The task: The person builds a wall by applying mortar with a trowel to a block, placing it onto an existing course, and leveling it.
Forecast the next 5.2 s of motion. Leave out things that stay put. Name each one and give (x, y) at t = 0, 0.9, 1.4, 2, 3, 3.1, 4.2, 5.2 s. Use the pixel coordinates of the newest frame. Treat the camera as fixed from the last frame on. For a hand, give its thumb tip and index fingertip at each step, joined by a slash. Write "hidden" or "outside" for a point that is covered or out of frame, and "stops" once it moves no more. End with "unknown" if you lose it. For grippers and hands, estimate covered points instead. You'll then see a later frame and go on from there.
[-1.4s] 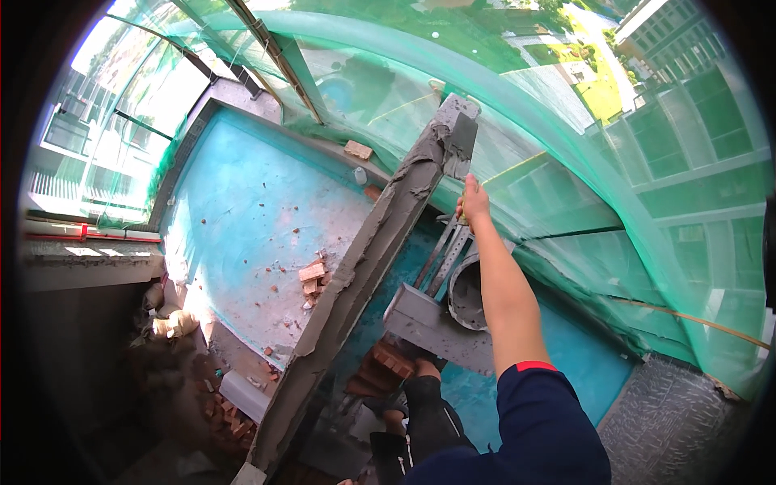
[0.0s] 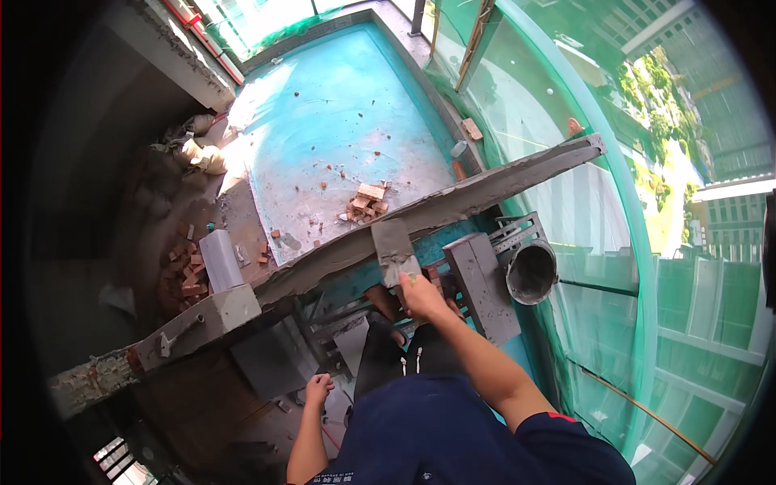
trowel with yellow-green handle: (398, 259) (326, 307) (340, 294) (296, 315) (227, 265) (236, 251) (538, 288) (431, 308)
left hand: (328, 375)/(329, 377) (342, 377)/(344, 376) (339, 421)/(343, 423) (238, 373)/(236, 374) (226, 337)/(212, 349) (225, 336)/(211, 348) (350, 414)/(344, 418) (220, 367)/(208, 364)
right hand: (404, 274)/(412, 289) (340, 325)/(350, 329) (368, 313)/(370, 304) (317, 296)/(327, 322) (236, 250)/(252, 264) (251, 235)/(264, 252) (532, 289)/(533, 291) (468, 327)/(470, 330)

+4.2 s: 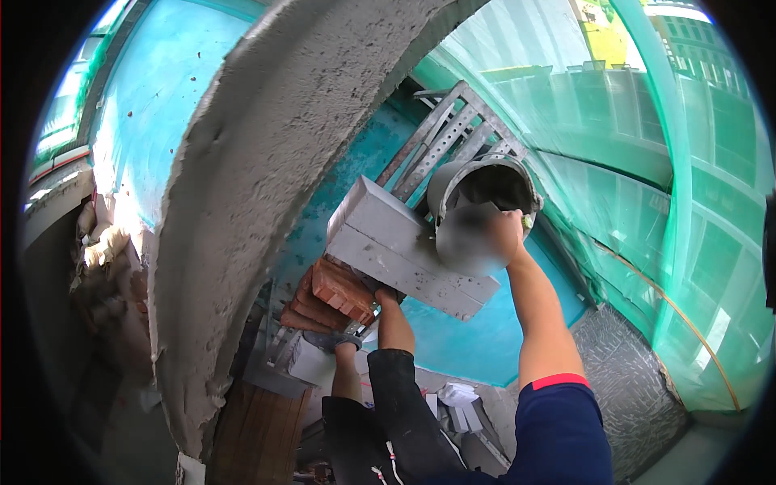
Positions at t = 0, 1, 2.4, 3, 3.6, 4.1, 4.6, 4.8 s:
trowel with yellow-green handle: (509, 218) (310, 453) outside outside outside outside outside outside
right hand: (500, 225)/(503, 225) (363, 484)/(374, 473) outside outside outside outside outside outside

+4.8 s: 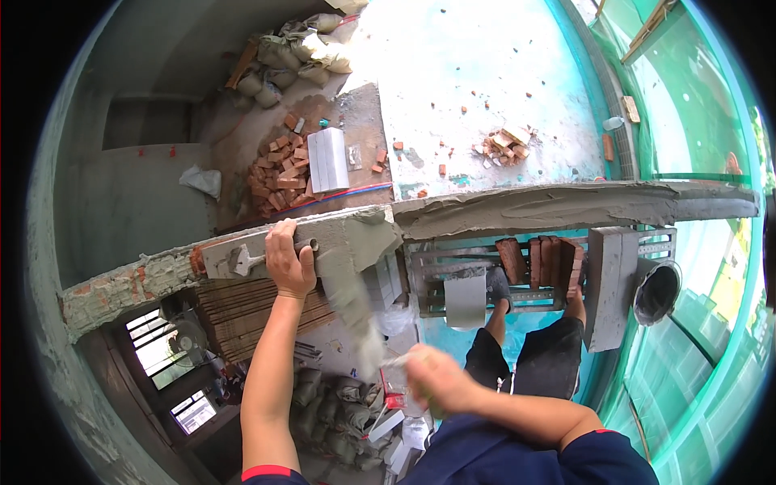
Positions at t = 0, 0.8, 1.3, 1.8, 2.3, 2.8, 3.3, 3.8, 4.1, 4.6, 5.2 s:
trowel with yellow-green handle: (367, 342) (394, 319) (406, 324) (384, 326) (420, 324) (441, 249) (358, 181) (437, 277) (408, 292) (392, 344) (430, 254)
right hand: (411, 357)/(410, 370) (423, 326)/(425, 347) (423, 342)/(425, 351) (392, 347)/(401, 354) (439, 330)/(442, 341) (445, 218)/(455, 248) (367, 152)/(376, 173) (465, 255)/(463, 289) (444, 275)/(436, 306) (453, 312)/(436, 343) (447, 221)/(462, 244)

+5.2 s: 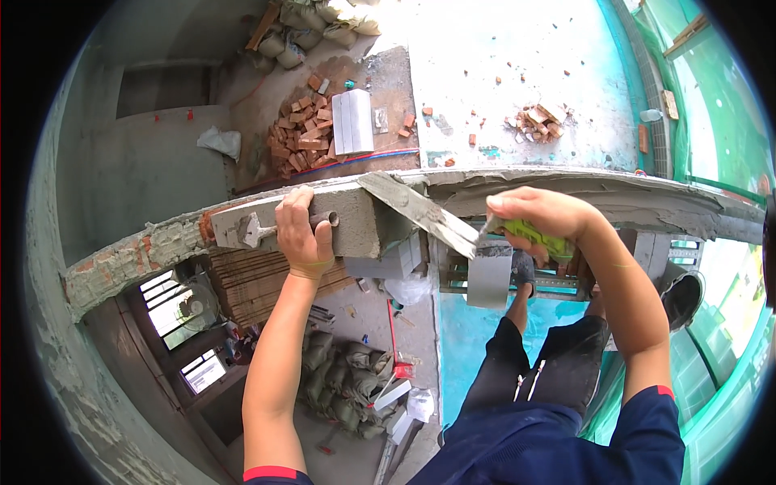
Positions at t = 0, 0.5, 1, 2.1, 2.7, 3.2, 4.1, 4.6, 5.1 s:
trowel with yellow-green handle: (461, 233) (454, 164) (616, 338) (672, 312) stops
large gray concrete block: (627, 246) (627, 246) (627, 246) (627, 246) (624, 290) (670, 352) (635, 197) (605, 172) (600, 184)
left hand: (327, 222)/(311, 191) (327, 222)/(310, 193) (311, 219)/(296, 188) (636, 214)/(621, 214) (644, 237)/(628, 222) (628, 331)/(605, 281) (477, 188)/(432, 174) (456, 165)/(414, 167) (474, 171)/(411, 168)
right hand: (492, 204)/(505, 231) (479, 156)/(490, 179) (640, 356)/(637, 364) (605, 363)/(587, 362) (611, 368)/(596, 368) (651, 428)/(637, 428) unknown

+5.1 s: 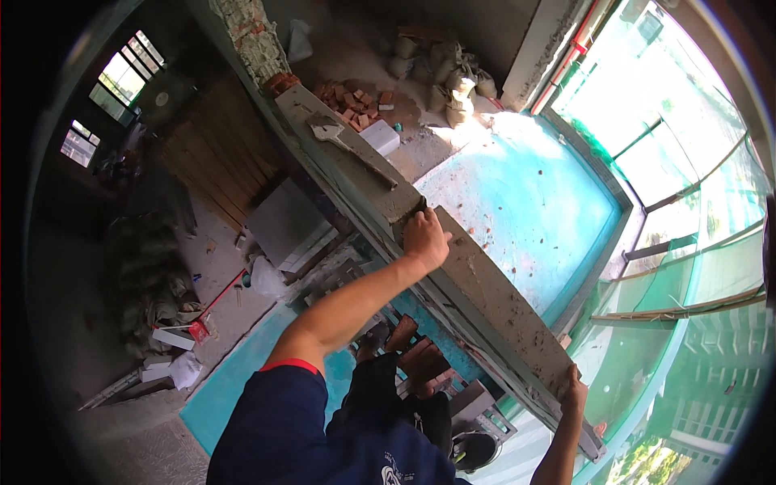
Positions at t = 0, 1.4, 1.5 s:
large gray concrete block: (497, 303) (484, 305) (481, 306)
left hand: (456, 242)/(434, 211) (449, 287)/(486, 263) (449, 284)/(487, 261)

